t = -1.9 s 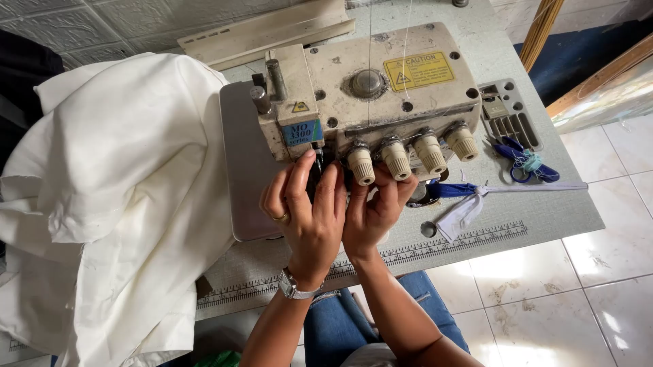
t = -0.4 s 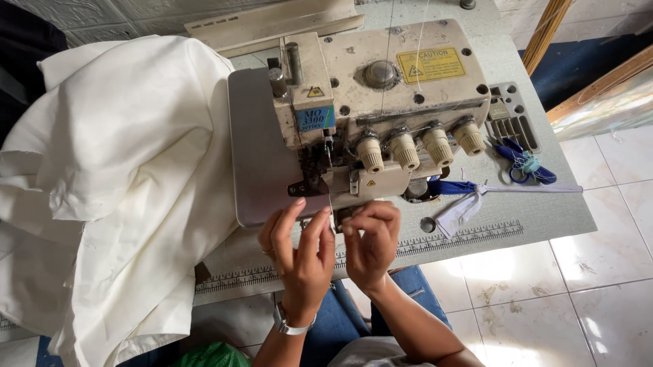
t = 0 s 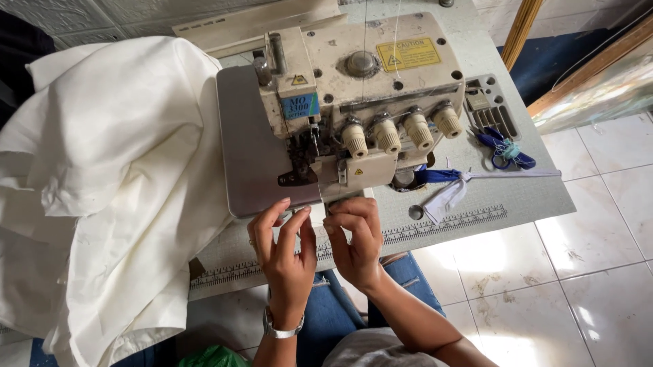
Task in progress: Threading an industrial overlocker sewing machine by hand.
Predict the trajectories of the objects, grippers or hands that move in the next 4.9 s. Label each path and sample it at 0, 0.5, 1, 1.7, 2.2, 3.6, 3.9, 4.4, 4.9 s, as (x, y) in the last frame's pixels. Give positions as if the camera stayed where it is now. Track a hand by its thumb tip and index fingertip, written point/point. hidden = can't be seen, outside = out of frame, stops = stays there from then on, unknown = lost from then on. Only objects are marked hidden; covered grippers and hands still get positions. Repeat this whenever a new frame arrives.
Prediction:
thin sewing thread: (320, 204) (330, 210) (338, 220) (339, 213) (341, 206) (328, 208) (332, 204) (324, 203) (306, 165)
left hand: (303, 217)/(307, 209) (325, 227)/(329, 217) (336, 233)/(341, 224) (339, 221)/(335, 218) (333, 213)/(334, 202) (322, 214)/(323, 210) (324, 206)/(326, 206) (316, 203)/(322, 206) (294, 169)/(297, 171)
right hand: (332, 219)/(330, 222) (352, 205)/(354, 209) (350, 216)/(349, 220) (345, 220)/(344, 218) (351, 209)/(351, 209) (337, 207)/(338, 209) (337, 208)/(338, 206) (328, 203)/(328, 202) (315, 166)/(314, 164)

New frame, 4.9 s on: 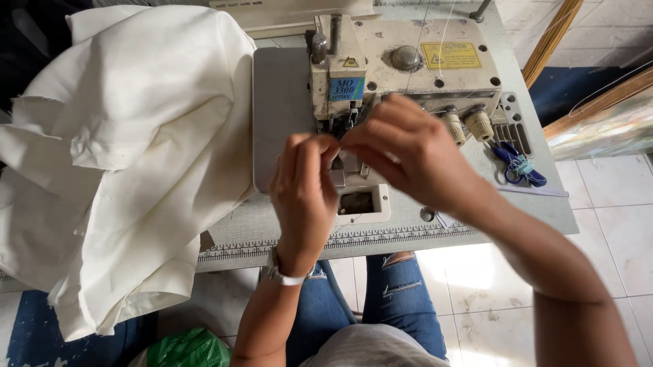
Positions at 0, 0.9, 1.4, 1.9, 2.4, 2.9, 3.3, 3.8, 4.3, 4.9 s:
thin sewing thread: (340, 145) (368, 128) (358, 118) (363, 112) (360, 122) (354, 133) hidden hidden hidden hidden
left hand: (328, 146)/(331, 150) (365, 151)/(364, 139) (361, 151)/(358, 138) (359, 150)/(358, 138) (367, 146)/(359, 132) (364, 143)/(359, 136) (365, 143)/(358, 135) (361, 142)/(362, 153) (364, 142)/(362, 153) (351, 158)/(362, 168)
right hand: (348, 147)/(348, 144) (385, 116)/(383, 120) (360, 91)/(366, 89) (386, 68)/(383, 70) (377, 116)/(377, 108) (375, 112)/(391, 124) (379, 117)/(392, 126) (375, 122)/(392, 129) (375, 123)/(392, 128) (374, 130)/(378, 120)

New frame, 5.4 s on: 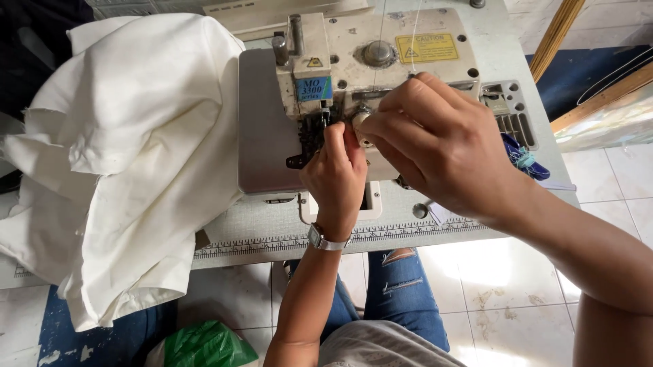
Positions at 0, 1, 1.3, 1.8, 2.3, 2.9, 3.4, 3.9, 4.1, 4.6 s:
thin sewing thread: (351, 126) (317, 170) (345, 144) (343, 149) (345, 140) (341, 146) (342, 145) (344, 144) (347, 143) (343, 139)
left hand: (346, 130)/(345, 131) (293, 173)/(301, 161) (331, 152)/(339, 140) (341, 145)/(336, 149) (341, 136)/(338, 135) (321, 142)/(331, 130) (329, 145)/(335, 133) (340, 141)/(340, 141) (344, 142)/(343, 140) (332, 136)/(335, 129)
right hand: (365, 128)/(366, 123) (332, 178)/(329, 172) (357, 149)/(356, 150) (350, 155)/(351, 149) (357, 146)/(355, 149) (361, 143)/(355, 149) (353, 149)/(352, 152) (351, 152)/(349, 152) (354, 144)/(357, 147) (360, 139)/(359, 148)

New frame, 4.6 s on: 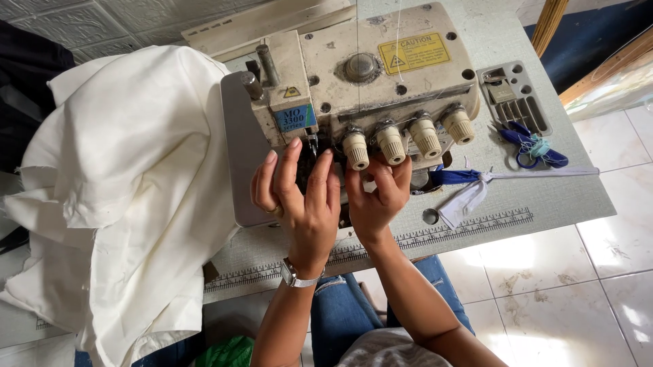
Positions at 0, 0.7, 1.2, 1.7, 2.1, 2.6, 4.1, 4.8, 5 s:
blue-handled scissors: (532, 146) (532, 146) (532, 146) (532, 146) (532, 146) (536, 144) (363, 229) (347, 208) (347, 210)
thin sewing thread: (341, 161) (336, 160) (339, 161) (344, 170) (346, 181) (360, 180) (315, 183) (303, 206) (302, 206)
left hand: (328, 161)/(331, 154) (325, 155)/(327, 152) (332, 164)/(336, 157) (338, 173)/(336, 166) (343, 183)/(337, 181) (354, 192)/(360, 184) (311, 209)/(313, 190) (291, 227)/(300, 214) (291, 227)/(300, 214)
right hand: (359, 157)/(360, 166) (353, 160)/(354, 172) (355, 165)/(354, 172) (357, 172)/(356, 173) (375, 201)/(373, 190) (529, 145)/(538, 134) (361, 201)/(344, 202) (339, 180)/(339, 182) (339, 180)/(339, 181)

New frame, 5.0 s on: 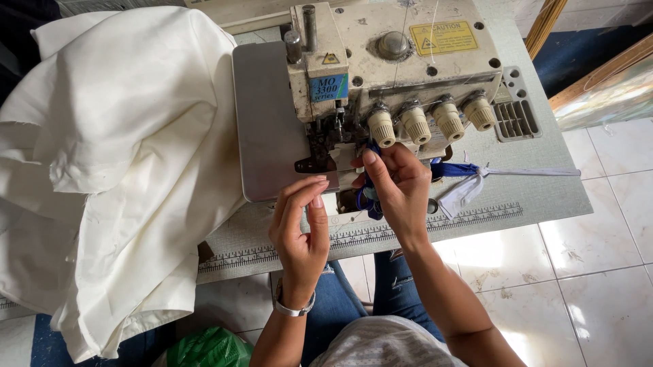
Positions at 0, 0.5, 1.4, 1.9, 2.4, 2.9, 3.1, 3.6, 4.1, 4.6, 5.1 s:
blue-handled scissors: (370, 183) (373, 181) (369, 179) (371, 183) (371, 184) (371, 186) (370, 184) (376, 184) (376, 190) (378, 206) (377, 208)
thin sewing thread: (331, 174) (338, 171) (342, 171) (344, 170) (342, 171) (341, 173) (341, 173) (344, 173) (346, 165) (364, 160) (366, 166)
right hand: (364, 153)/(362, 155) (370, 157)/(369, 156) (366, 158)/(371, 157) (365, 154)/(363, 157) (365, 156)/(361, 159) (373, 152)/(363, 156) (372, 151)/(362, 154) (371, 157)/(366, 160) (368, 170)/(364, 167) (369, 193)/(365, 184) (370, 197)/(363, 187)

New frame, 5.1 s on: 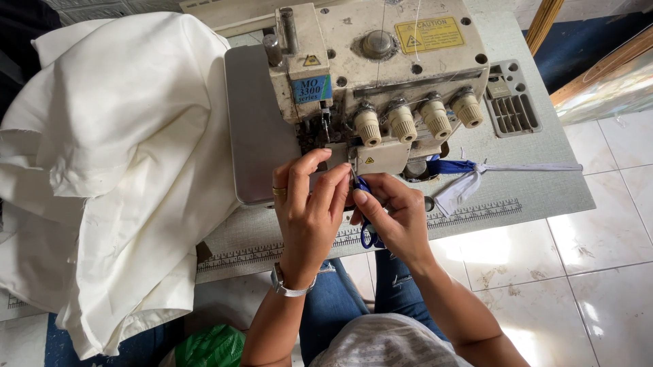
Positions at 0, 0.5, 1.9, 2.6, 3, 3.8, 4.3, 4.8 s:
blue-handled scissors: (364, 206) (366, 188) (354, 171) (350, 170) (349, 172) (349, 182) (351, 194) (370, 196)
thin sewing thread: (350, 164) (332, 158) (325, 160) (322, 161) (321, 162) (321, 161) (325, 158) (347, 137)
left hand: (347, 171)/(347, 166) (328, 170)/(330, 165) (318, 172)/(323, 164) (315, 174)/(320, 167) (314, 173)/(319, 168) (315, 176)/(319, 171) (319, 172)/(325, 162) (343, 138)/(339, 123)
right hand: (356, 195)/(349, 184) (361, 159)/(350, 159) (348, 151)/(352, 155) (346, 152)/(353, 161) (342, 157)/(351, 161) (347, 148)/(342, 162) (345, 166)/(338, 162) (368, 171)/(360, 165)

